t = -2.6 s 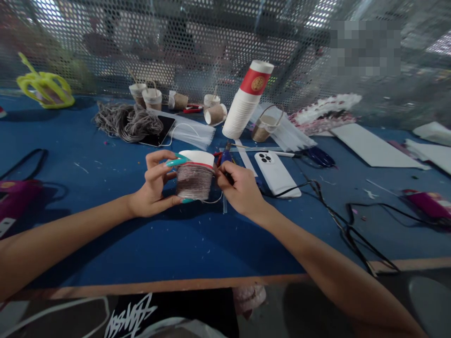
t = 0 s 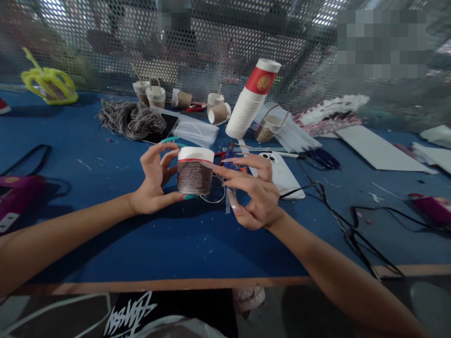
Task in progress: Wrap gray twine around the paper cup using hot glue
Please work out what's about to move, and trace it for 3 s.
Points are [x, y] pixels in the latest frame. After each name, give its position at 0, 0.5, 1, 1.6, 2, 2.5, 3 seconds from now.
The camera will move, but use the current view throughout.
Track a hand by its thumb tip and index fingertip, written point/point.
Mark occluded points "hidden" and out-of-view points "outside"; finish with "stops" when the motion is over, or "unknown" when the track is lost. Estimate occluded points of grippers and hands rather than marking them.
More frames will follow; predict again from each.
left hand: [187, 202]/[165, 148] [189, 209]/[169, 152] [189, 206]/[169, 150] [190, 203]/[174, 156] [186, 202]/[176, 164] [187, 201]/[175, 169] [187, 201]/[177, 169]
right hand: [227, 199]/[221, 192] [238, 195]/[228, 179] [226, 194]/[233, 169] [209, 199]/[217, 156] [210, 199]/[213, 176] [210, 200]/[216, 171] [210, 199]/[217, 170]

